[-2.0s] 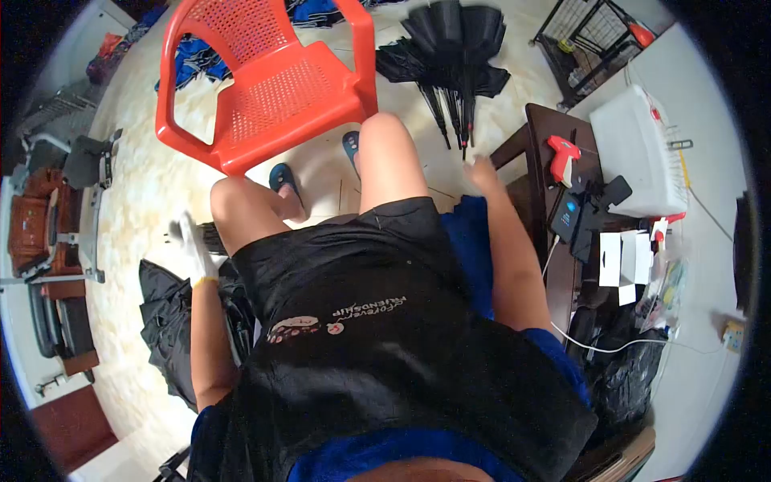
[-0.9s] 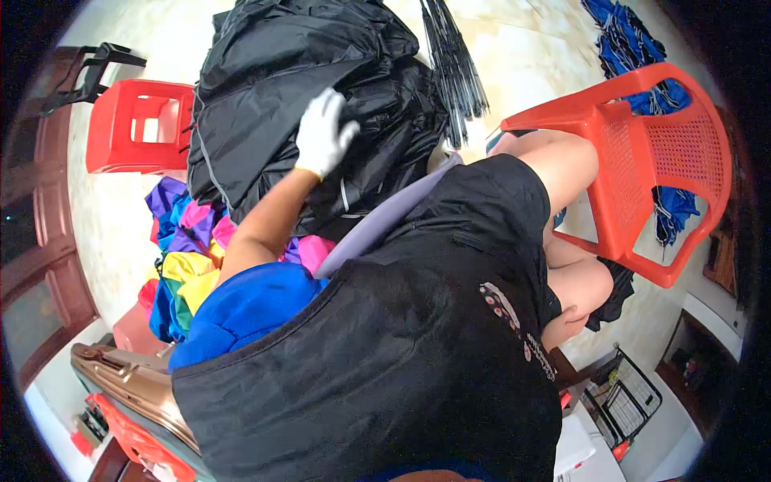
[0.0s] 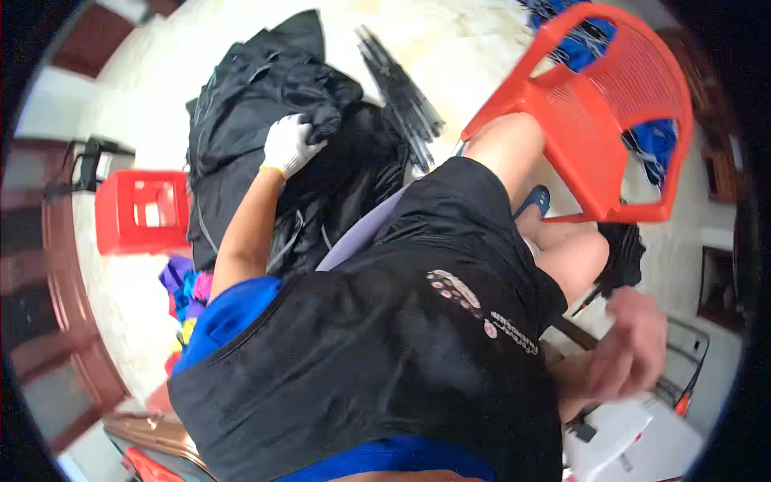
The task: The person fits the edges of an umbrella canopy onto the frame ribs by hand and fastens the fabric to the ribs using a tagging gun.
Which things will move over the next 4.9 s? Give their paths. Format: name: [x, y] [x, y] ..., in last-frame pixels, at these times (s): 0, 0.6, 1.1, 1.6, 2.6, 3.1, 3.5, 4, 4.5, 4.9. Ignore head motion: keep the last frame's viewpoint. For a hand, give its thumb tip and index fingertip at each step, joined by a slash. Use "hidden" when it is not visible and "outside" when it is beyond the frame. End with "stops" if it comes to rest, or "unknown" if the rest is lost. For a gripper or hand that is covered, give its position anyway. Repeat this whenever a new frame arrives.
black umbrella with gray trim: [275, 96] [511, 40] hidden hidden hidden hidden hidden hidden hidden hidden
right hand: [620, 344]/[629, 320] [639, 459]/[642, 465] unknown

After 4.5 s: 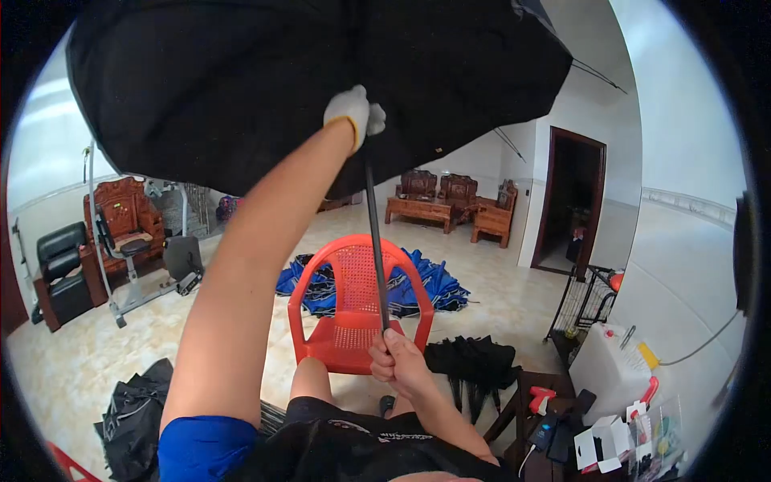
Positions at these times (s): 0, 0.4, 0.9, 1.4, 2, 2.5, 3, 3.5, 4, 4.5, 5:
black umbrella with gray trim: [343, 84] [354, 95] [365, 94] [322, 77] [316, 209] [348, 321] [335, 342] [341, 342] [344, 334] [338, 326] [325, 323]
left hand: [358, 88]/[370, 99] [369, 40]/[372, 45] [407, 141]/[416, 136] [263, 120]/[248, 120] [284, 248]/[289, 242] [260, 360]/[264, 359] [248, 376]/[252, 372] [239, 386]/[238, 389] [241, 383]/[246, 386] [239, 390]/[239, 383] [233, 396]/[235, 387]
right hand: [388, 329]/[383, 350] [375, 354]/[372, 380] [459, 116]/[464, 106] [565, 56]/[564, 42] [463, 71]/[476, 67] [387, 243]/[393, 239] [374, 291]/[372, 284] [256, 381]/[253, 382] [248, 398]/[252, 388] [246, 390]/[255, 389] [247, 389]/[251, 387]

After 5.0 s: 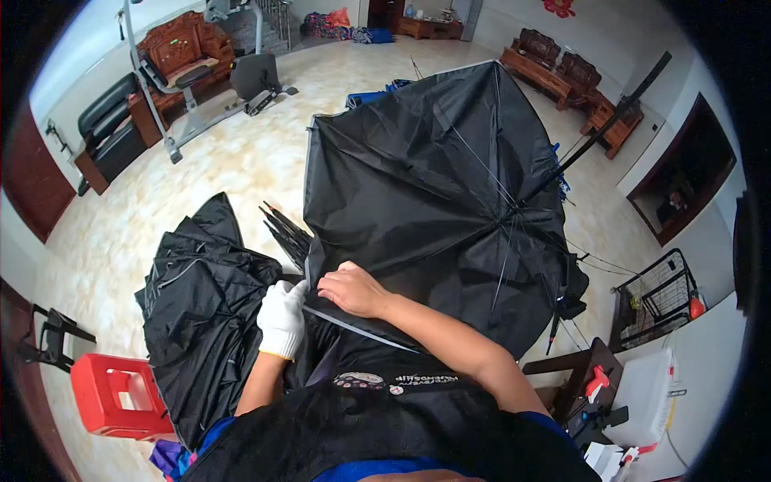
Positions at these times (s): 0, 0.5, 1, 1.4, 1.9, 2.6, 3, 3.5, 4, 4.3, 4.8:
black umbrella with gray trim: [452, 211] [457, 208] [459, 214] [473, 245] [511, 248] [517, 213] [496, 227] [484, 239] [472, 238] [468, 234] [506, 240]
left hand: [298, 298]/[302, 283] [303, 296]/[299, 284] [301, 292]/[300, 281] [344, 299]/[351, 282] [510, 271]/[496, 248] [493, 162]/[491, 149] [465, 180]/[470, 161] [507, 353]/[520, 346] [508, 381]/[507, 376] [504, 377]/[505, 373] [514, 362]/[521, 349]
right hand: [320, 296]/[326, 292] [319, 294]/[330, 292] [318, 293]/[328, 292] [335, 296]/[342, 289] [535, 344]/[528, 343] [561, 327]/[560, 322] [513, 383]/[520, 388] [511, 407]/[509, 405] [514, 403]/[511, 401] [514, 403]/[512, 400] [532, 390]/[538, 386]

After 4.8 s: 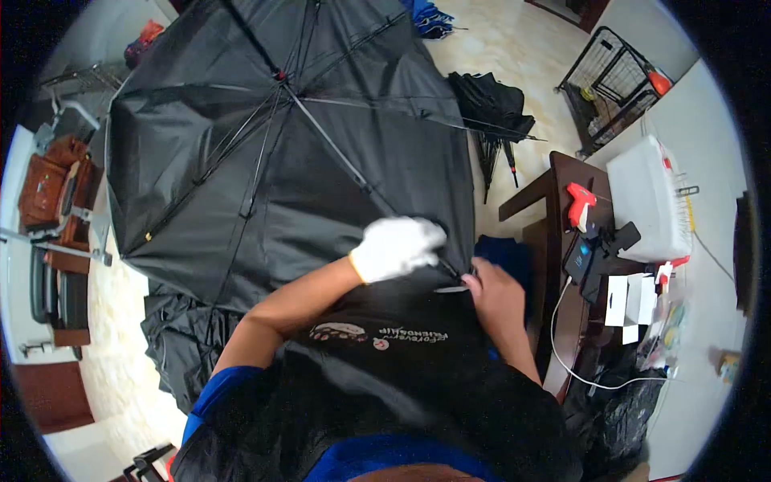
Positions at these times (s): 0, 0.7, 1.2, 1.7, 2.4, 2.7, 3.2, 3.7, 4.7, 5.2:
black umbrella with gray trim: [295, 139] [286, 114] [216, 44] [258, 47] [316, 99] [310, 97] [289, 121] [298, 111] [328, 118] [295, 92]
left hand: [428, 251]/[429, 230] [294, 78]/[290, 80] outside outside [283, 83]/[265, 84] [317, 130]/[311, 110] [444, 284]/[435, 275] [441, 272]/[430, 266] [289, 63]/[286, 79] [260, 30]/[253, 39]

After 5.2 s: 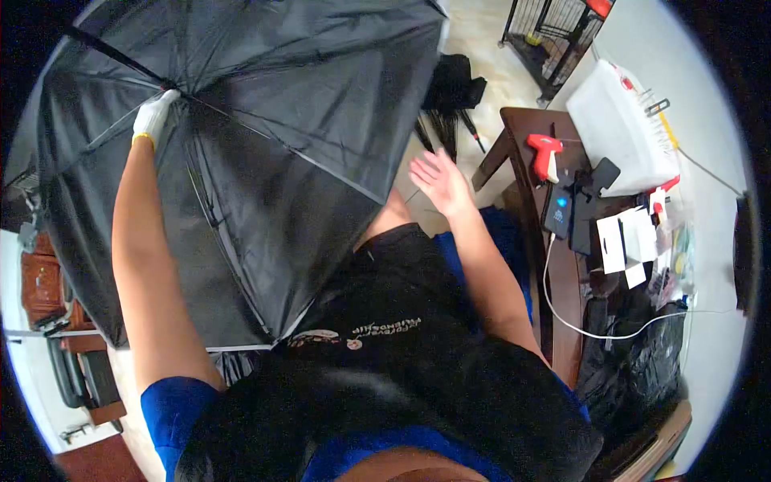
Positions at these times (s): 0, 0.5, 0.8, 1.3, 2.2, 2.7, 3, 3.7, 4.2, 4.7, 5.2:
black umbrella with gray trim: [223, 139] [265, 143] [267, 158] [254, 199] [245, 179] [252, 171] [277, 161] [300, 206] [288, 199] stops
red tagging gun: [543, 154] [543, 154] [543, 154] [543, 154] [543, 154] [543, 154] [543, 154] [540, 141] [547, 140] [563, 110] [304, 176]
left hand: [174, 93]/[174, 102] [212, 117]/[198, 122] [286, 158]/[275, 134] [416, 249]/[408, 246] [413, 249]/[400, 242] [369, 247]/[362, 217] [248, 268]/[236, 252] [259, 196]/[269, 193] [267, 211]/[264, 205] [281, 210]/[263, 205] [283, 201]/[284, 204]
right hand: [443, 150]/[424, 151] [430, 210]/[426, 198] [438, 208]/[450, 193] [451, 265]/[438, 261] [435, 251]/[436, 248] [426, 250]/[428, 240] [446, 211]/[443, 201] [528, 154]/[554, 158] [537, 150]/[559, 150] [558, 110]/[556, 93] [303, 177]/[299, 180]

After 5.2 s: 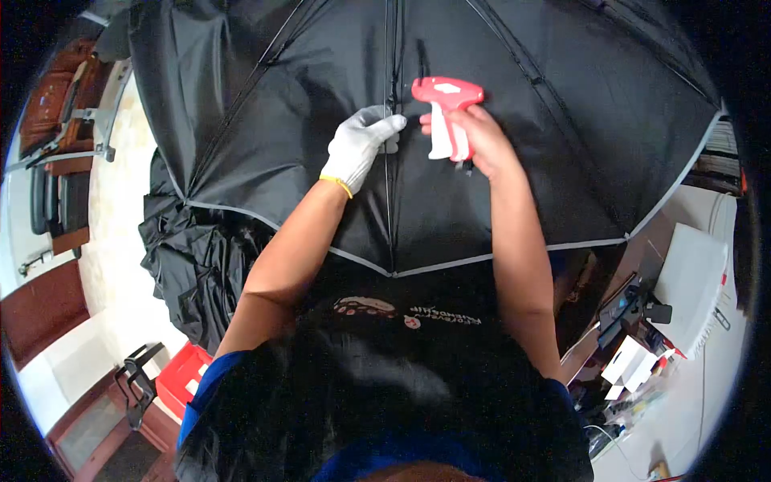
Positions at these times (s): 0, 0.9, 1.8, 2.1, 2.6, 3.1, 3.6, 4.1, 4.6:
black umbrella with gray trim: [404, 108] [395, 113] [399, 120] [401, 123] [395, 121] [397, 115] [386, 59] [379, 91] [396, 106]
red tagging gun: [447, 106] [436, 117] [440, 131] [436, 132] [434, 127] [431, 127] [572, 241] [501, 158] [440, 102]
left hand: [401, 119]/[393, 117] [394, 118]/[394, 115] [400, 142]/[394, 127] [399, 141]/[393, 126] [395, 139]/[396, 126] [401, 141]/[396, 120] [266, 95]/[269, 55] [274, 88]/[256, 66] [413, 130]/[396, 118]
right hand: [447, 109]/[433, 103] [422, 128]/[418, 120] [428, 142]/[420, 138] [423, 145]/[417, 143] [420, 137]/[415, 134] [417, 138]/[414, 142] [541, 244]/[542, 212] [490, 171]/[478, 154] [433, 107]/[425, 102]

